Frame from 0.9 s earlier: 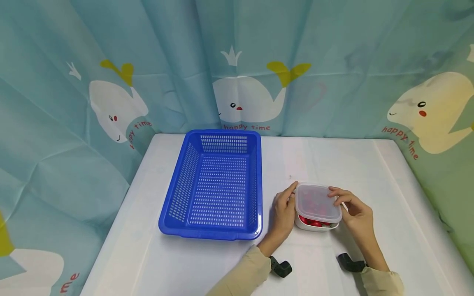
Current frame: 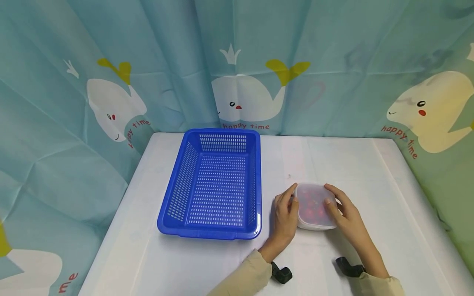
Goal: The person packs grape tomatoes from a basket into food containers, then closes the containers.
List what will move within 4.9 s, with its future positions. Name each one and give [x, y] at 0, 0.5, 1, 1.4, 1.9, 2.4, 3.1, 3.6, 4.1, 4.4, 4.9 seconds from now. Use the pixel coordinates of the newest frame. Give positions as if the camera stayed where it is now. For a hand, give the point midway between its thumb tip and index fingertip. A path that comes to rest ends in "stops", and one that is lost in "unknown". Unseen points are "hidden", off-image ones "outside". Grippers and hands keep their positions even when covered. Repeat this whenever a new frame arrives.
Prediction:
left hand: [297, 192] [297, 192] [298, 187] [306, 182] [305, 182] [304, 182] [300, 188] [306, 204] [306, 205] [309, 207] [305, 203]
right hand: [325, 194] [323, 193] [327, 191] [327, 186] [327, 187] [330, 186] [330, 189] [332, 192] stops

